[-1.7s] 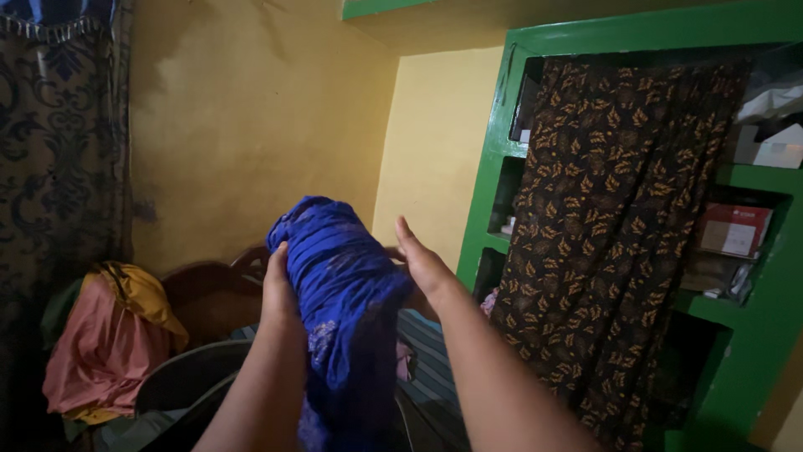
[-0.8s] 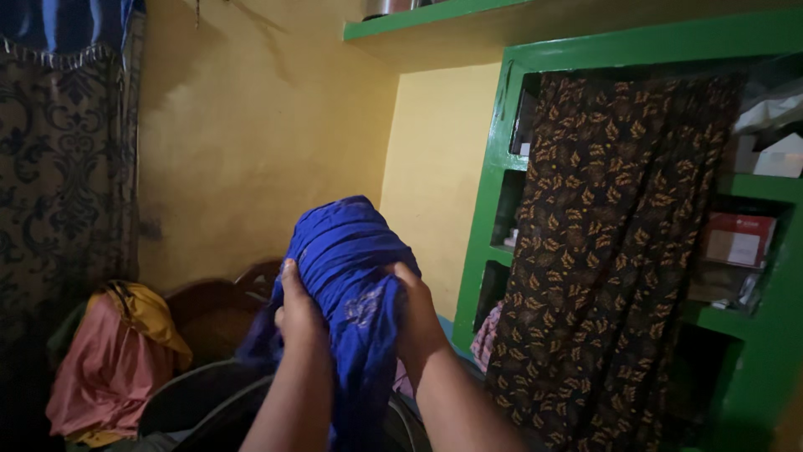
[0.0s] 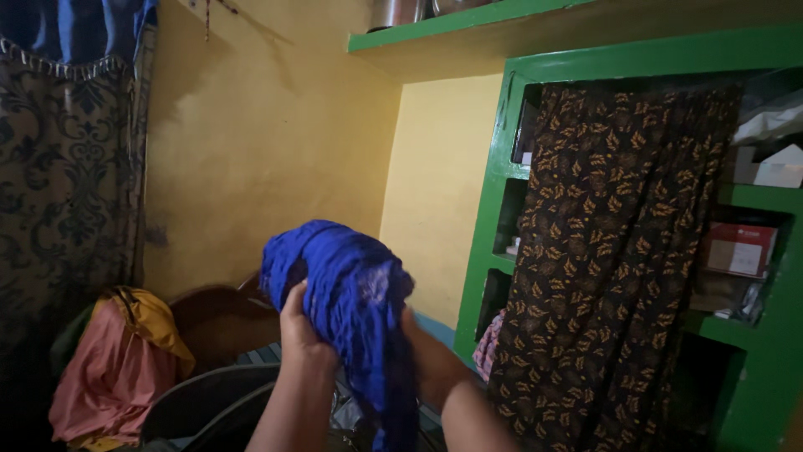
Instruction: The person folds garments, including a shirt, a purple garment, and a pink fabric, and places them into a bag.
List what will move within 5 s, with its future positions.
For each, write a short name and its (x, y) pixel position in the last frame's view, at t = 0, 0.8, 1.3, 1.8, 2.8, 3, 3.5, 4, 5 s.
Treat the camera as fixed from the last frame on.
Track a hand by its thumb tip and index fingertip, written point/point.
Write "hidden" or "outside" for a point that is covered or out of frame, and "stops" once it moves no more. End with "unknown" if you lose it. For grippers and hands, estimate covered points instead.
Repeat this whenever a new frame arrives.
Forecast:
blue garment: (349, 299) (350, 323) (352, 324) (357, 293) (301, 251) (306, 241) (312, 266) (305, 309) outside
left hand: (307, 280)/(332, 268) (300, 300)/(331, 297) (316, 284)/(334, 265) (284, 266)/(356, 280) (252, 321)/(290, 348) (277, 328)/(297, 334) (306, 256)/(325, 257) (290, 269)/(308, 266) (246, 433)/(262, 437)
right hand: (402, 305)/(367, 312) (402, 340)/(397, 327) (375, 300)/(371, 288) (370, 290)/(368, 276) (308, 257)/(318, 233) (306, 238)/(315, 213) (328, 269)/(333, 240) (325, 302)/(325, 284) (285, 440)/(296, 432)

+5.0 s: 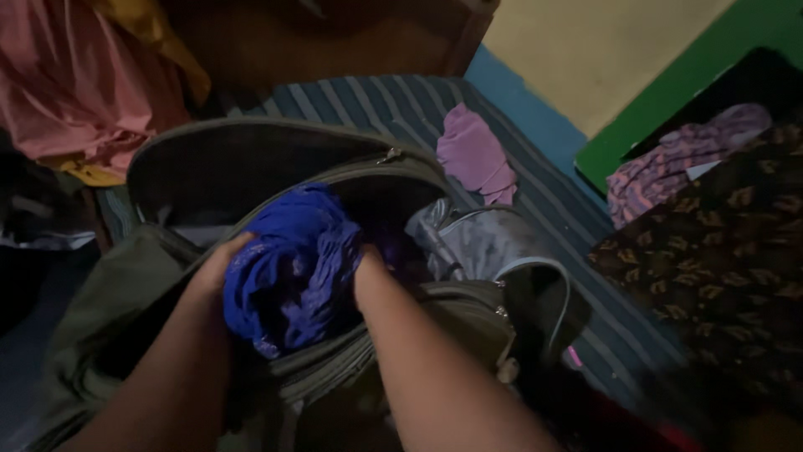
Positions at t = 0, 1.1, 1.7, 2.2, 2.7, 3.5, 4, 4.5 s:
left hand: (252, 232)/(280, 239) (222, 118)/(248, 142) unknown
right hand: (322, 255)/(338, 240) (326, 110)/(327, 131) unknown

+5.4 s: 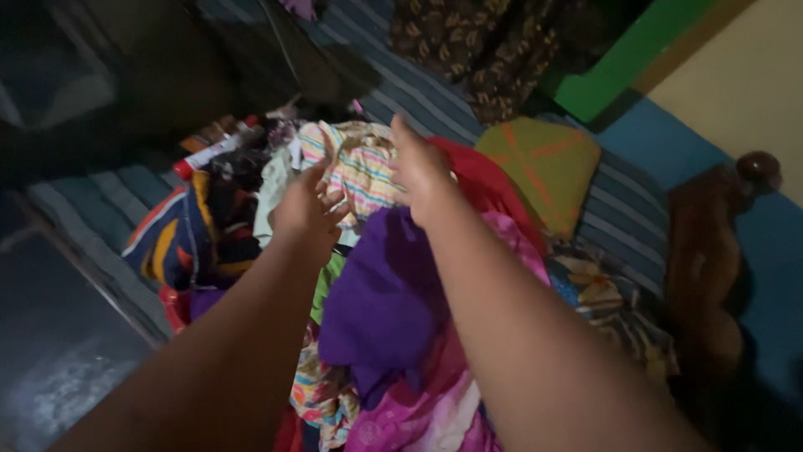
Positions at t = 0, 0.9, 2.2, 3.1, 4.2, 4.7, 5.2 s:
purple garment: (380, 299) (385, 235) hidden outside outside outside outside
left hand: (314, 171)/(325, 182) (363, 191)/(369, 206) unknown
right hand: (399, 121)/(397, 139) (413, 172)/(398, 176) unknown

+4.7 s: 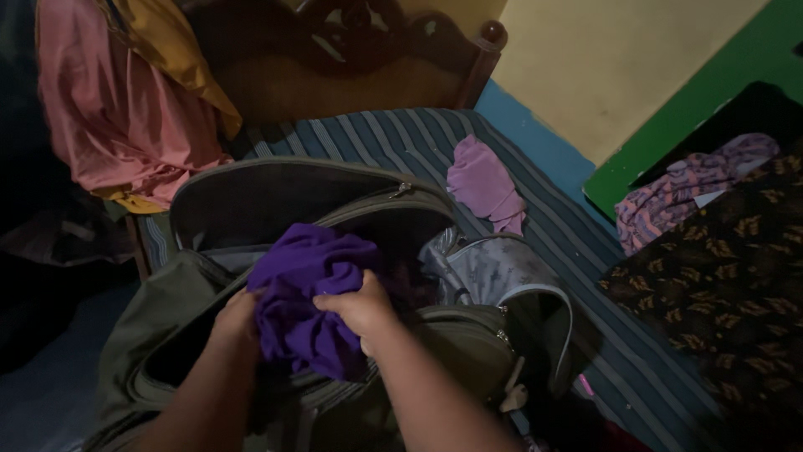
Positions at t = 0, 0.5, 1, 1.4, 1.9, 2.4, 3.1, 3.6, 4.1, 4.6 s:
purple garment: (311, 296) (302, 307) (332, 304) (307, 324) stops
left hand: (270, 285)/(280, 277) (250, 276)/(274, 280) (236, 228)/(242, 225) (240, 240)/(242, 241) (306, 66)/(311, 85) unknown
right hand: (314, 301)/(339, 277) (297, 303)/(321, 284) (318, 352)/(338, 324) (317, 305)/(335, 303) (516, 96)/(489, 140) unknown

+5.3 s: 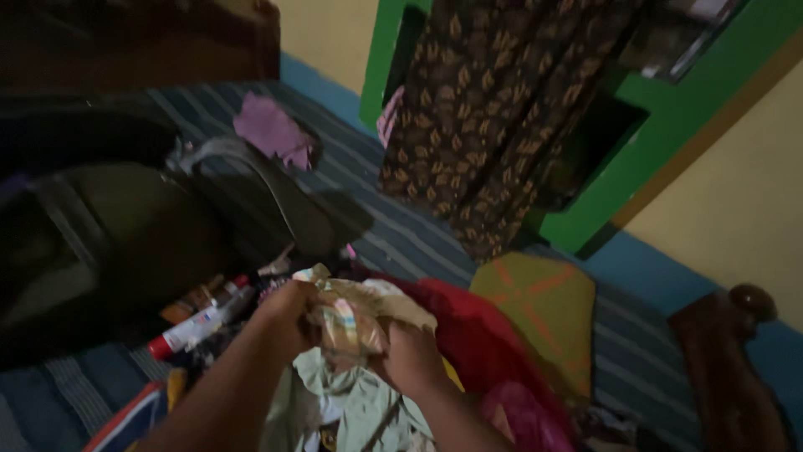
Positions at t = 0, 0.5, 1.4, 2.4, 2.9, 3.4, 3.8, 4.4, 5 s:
pastel striped garment: (351, 320) (272, 174) outside (79, 14) outside outside outside outside outside
left hand: (318, 293)/(327, 293) (128, 108)/(138, 142) outside outside outside outside outside outside outside
right hand: (362, 357)/(377, 330) (290, 72)/(285, 95) outside outside outside (90, 35)/(80, 33) outside outside outside

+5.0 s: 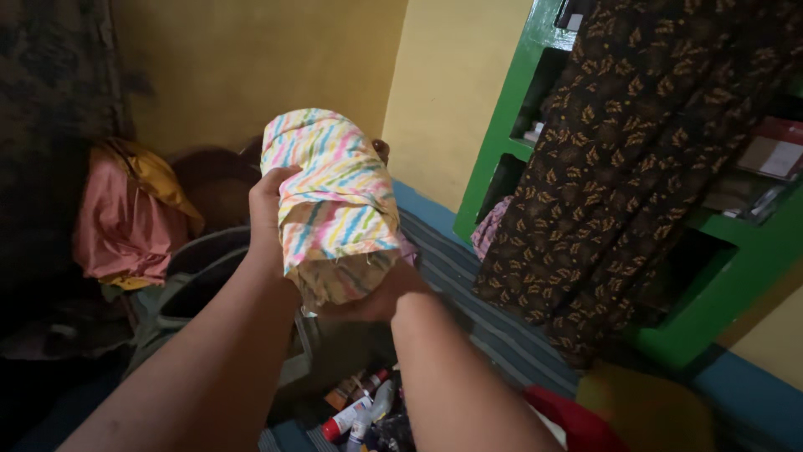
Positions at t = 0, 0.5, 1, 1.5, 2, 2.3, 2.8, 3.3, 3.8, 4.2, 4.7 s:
pastel striped garment: (333, 203) (313, 197) (320, 193) (324, 240) (326, 275) (327, 286) (327, 283) (323, 281) (323, 281) (323, 281) hidden
left hand: (294, 166)/(327, 169) (288, 165)/(317, 174) (291, 167)/(312, 173) (301, 225)/(319, 224) (313, 272)/(314, 266) (319, 299)/(305, 287) (321, 285)/(312, 284) (316, 218)/(314, 221) (325, 153)/(320, 160) (324, 143)/(322, 151) (328, 213)/(330, 220)
right hand: (385, 163)/(345, 153) (344, 158)/(321, 168) (334, 160)/(317, 172) (340, 220)/(327, 227) (343, 268)/(335, 270) (339, 283)/(339, 280) (330, 283)/(333, 290) (368, 206)/(358, 222) (399, 131)/(380, 155) (436, 107)/(408, 137) (470, 182)/(437, 212)

